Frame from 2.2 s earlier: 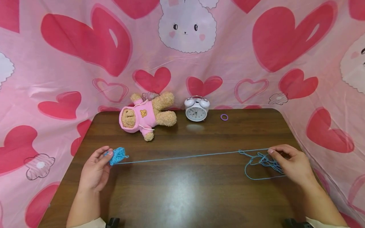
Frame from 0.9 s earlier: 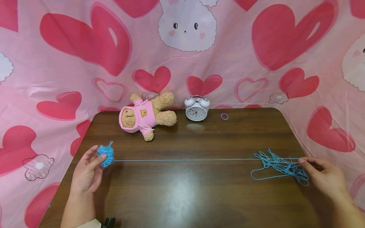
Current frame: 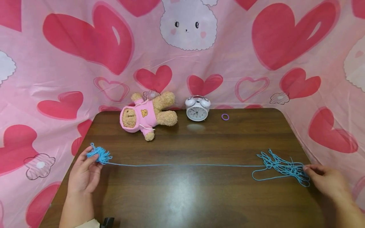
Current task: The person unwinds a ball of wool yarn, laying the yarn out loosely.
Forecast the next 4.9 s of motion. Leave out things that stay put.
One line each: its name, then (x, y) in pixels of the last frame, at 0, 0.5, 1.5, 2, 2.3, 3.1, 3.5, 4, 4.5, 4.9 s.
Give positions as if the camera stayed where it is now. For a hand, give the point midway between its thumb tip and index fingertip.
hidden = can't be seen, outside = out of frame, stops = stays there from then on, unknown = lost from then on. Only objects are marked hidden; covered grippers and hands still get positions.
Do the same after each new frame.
ball of blue yarn: (101, 155) (105, 154) (110, 151) (114, 151) (118, 151) (135, 147) (145, 145) (150, 144) (148, 143) (142, 144)
left hand: (91, 151) (97, 151) (103, 150) (108, 150) (113, 148) (131, 145) (141, 142) (146, 140) (143, 140) (138, 142)
right hand: (310, 168) (313, 169) (285, 154) (259, 147) (242, 146) (203, 150) (184, 157) (171, 164) (173, 164) (183, 161)

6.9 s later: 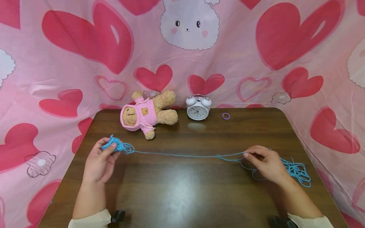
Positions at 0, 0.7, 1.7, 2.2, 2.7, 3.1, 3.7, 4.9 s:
ball of blue yarn: (117, 145) (105, 146) (63, 149) (64, 151) (82, 149) (90, 146) (105, 138) (147, 133)
left hand: (110, 142) (100, 144) (54, 147) (55, 150) (75, 146) (83, 144) (100, 136) (145, 129)
right hand: (246, 155) (279, 157) (314, 166) (310, 168) (310, 169) (310, 165) (275, 151) (200, 151)

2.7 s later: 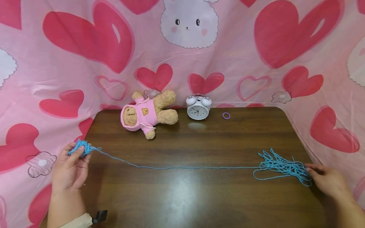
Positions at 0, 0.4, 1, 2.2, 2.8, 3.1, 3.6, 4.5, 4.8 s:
ball of blue yarn: (83, 149) (90, 145) (106, 138) (147, 133) (161, 135) (161, 133) (145, 131) (118, 133) (116, 134)
left hand: (75, 146) (83, 144) (100, 136) (145, 129) (161, 129) (161, 127) (144, 125) (115, 128) (112, 129)
right hand: (311, 168) (311, 165) (275, 150) (200, 151) (172, 159) (166, 162) (178, 160) (207, 152) (217, 151)

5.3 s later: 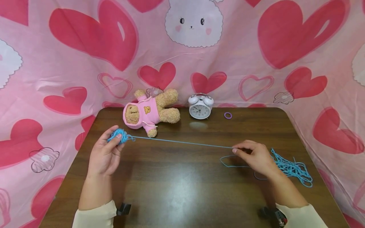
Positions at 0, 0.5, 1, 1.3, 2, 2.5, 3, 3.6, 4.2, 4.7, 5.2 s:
ball of blue yarn: (119, 136) (119, 139) (116, 141) (114, 142) (110, 142) (110, 143) (113, 143) (115, 143) (115, 141) (116, 139) (117, 139)
left hand: (116, 131) (117, 134) (115, 136) (112, 137) (107, 136) (108, 137) (110, 137) (112, 137) (112, 135) (113, 134) (115, 133)
right hand: (235, 150) (257, 150) (285, 153) (300, 157) (325, 166) (316, 172) (317, 173) (310, 165) (265, 153) (230, 153) (204, 156)

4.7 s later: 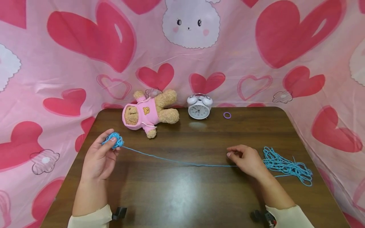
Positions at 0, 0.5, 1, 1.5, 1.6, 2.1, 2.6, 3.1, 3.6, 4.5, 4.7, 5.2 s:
ball of blue yarn: (115, 141) (116, 140) (114, 139) (112, 140) (113, 140) (115, 140) (118, 140) (119, 142) (119, 142) (114, 144) (113, 145) (107, 146)
left hand: (112, 135) (113, 134) (112, 133) (109, 134) (109, 135) (111, 135) (112, 136) (113, 137) (113, 138) (107, 139) (105, 139) (100, 141)
right hand: (229, 153) (203, 157) (183, 163) (179, 162) (181, 161) (192, 158) (206, 156) (222, 151) (240, 151) (282, 154) (291, 157) (308, 161)

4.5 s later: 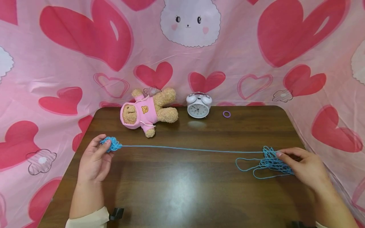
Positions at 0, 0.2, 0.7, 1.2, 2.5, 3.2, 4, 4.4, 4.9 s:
ball of blue yarn: (112, 144) (111, 145) (104, 146) (100, 147) (105, 146) (109, 146) (115, 146) (117, 145) (120, 143)
left hand: (105, 140) (103, 140) (97, 141) (92, 143) (97, 141) (103, 141) (111, 141) (115, 141) (120, 139)
right hand: (281, 154) (291, 157) (307, 161) (315, 165) (312, 170) (318, 166) (294, 153) (268, 146) (238, 143)

